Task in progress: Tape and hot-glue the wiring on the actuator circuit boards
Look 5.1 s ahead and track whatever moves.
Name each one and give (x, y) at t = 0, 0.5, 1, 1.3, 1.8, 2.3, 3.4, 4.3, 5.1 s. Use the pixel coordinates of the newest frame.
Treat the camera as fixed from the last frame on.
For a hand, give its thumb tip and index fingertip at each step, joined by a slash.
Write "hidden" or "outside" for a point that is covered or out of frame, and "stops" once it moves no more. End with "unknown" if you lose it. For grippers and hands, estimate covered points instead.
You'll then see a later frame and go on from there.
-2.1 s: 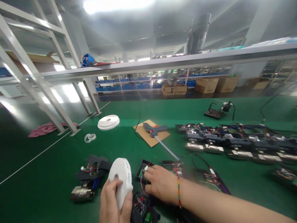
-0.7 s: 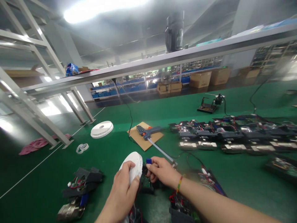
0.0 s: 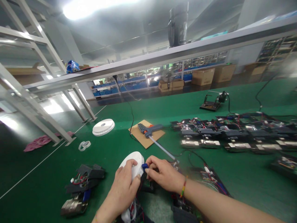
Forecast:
white foam tape roll: (132, 167) (129, 168) (121, 162) (116, 170) (117, 174) stops
small blue wired battery: (145, 166) (145, 167) (150, 160) (146, 164) (150, 174) (150, 173) (152, 186) (152, 180) (153, 183)
left hand: (136, 174)/(137, 167) (138, 175)/(140, 166) (136, 170)/(129, 159) (116, 172)/(112, 164) (126, 178)/(126, 170) (142, 195)/(148, 194) (141, 198)/(149, 190) stops
right hand: (146, 171)/(147, 170) (147, 170)/(147, 171) (150, 162)/(151, 164) (148, 169)/(148, 168) (153, 178)/(151, 176) (152, 176)/(150, 174) (153, 185)/(152, 185) (150, 188)/(150, 184) (152, 192)/(152, 185)

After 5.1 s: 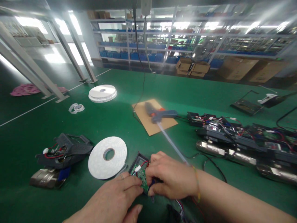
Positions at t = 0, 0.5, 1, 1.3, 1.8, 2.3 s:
left hand: (133, 206)/(146, 194) (132, 206)/(145, 194) (136, 205)/(146, 196) (135, 208)/(153, 191) (140, 211)/(153, 195) (140, 208)/(152, 195)
right hand: (149, 199)/(150, 188) (155, 193)/(151, 191) (151, 199)/(156, 198) (156, 193)/(152, 193) (158, 182)/(158, 182) (154, 181)/(158, 182)

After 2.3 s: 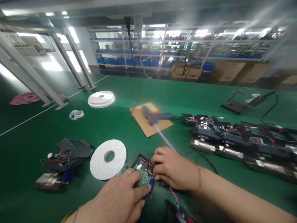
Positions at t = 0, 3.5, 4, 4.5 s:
white foam tape roll: (109, 159) (108, 159) (86, 160) outside
black actuator with circuit board: (144, 174) (138, 183) stops
small blue wired battery: (152, 183) (157, 178) hidden hidden
left hand: (139, 203)/(151, 191) (112, 180)/(113, 159) (82, 183)/(75, 162) outside

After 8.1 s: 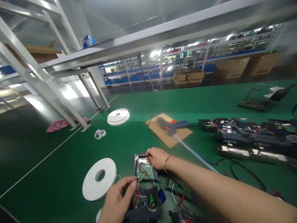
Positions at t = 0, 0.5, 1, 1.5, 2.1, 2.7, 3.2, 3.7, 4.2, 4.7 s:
black actuator with circuit board and metal valve: (146, 187) (153, 188) (152, 188) (152, 185) (152, 187) (151, 189) stops
left hand: (136, 181)/(137, 179) (150, 172)/(146, 178) (148, 174)/(145, 176) (150, 171)/(143, 178) (151, 178)/(145, 184) (151, 176)/(146, 179) (145, 182)/(141, 188) (148, 183)/(145, 187) (153, 186)/(144, 176) (145, 184)/(138, 171)
right hand: (145, 160)/(147, 158) (160, 163)/(156, 160) (161, 165)/(156, 160) (159, 166)/(156, 160) (159, 166)/(156, 160) (160, 166)/(155, 160) (160, 161)/(154, 158) (160, 161)/(155, 159) (160, 159)/(155, 158) (161, 162)/(153, 158)

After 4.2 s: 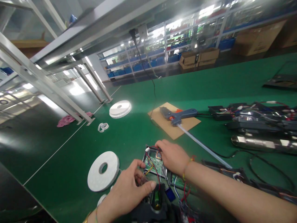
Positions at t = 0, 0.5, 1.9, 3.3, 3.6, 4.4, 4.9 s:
white foam tape roll: (103, 170) (103, 170) (103, 170) (137, 149) (142, 150) stops
black actuator with circuit board and metal valve: (153, 183) (152, 182) (151, 191) stops
small blue wired battery: (170, 195) (170, 195) (164, 185) (163, 152) (162, 151) (159, 151) (160, 150)
left hand: (153, 180)/(144, 169) (144, 179)/(139, 163) (115, 171)/(108, 161) (143, 157)/(143, 143) (149, 157)/(149, 145) (150, 158)/(151, 148) (152, 157)/(151, 144)
right hand: (163, 152)/(157, 150) (164, 155)/(155, 151) (170, 188)/(169, 180) (159, 157)/(161, 155) stops

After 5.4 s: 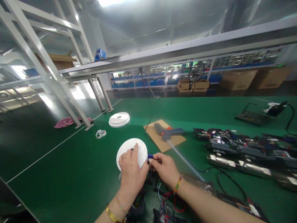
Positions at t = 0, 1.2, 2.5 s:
white foam tape roll: (132, 155) (103, 168) (103, 168)
black actuator with circuit board and metal valve: (142, 197) (138, 185) (141, 185)
small blue wired battery: (150, 157) (146, 172) (147, 181)
left hand: (142, 160)/(137, 145) (137, 183)/(142, 188) (143, 193)/(148, 190)
right hand: (150, 159)/(151, 164) (147, 175)/(144, 175) (148, 181)/(144, 183)

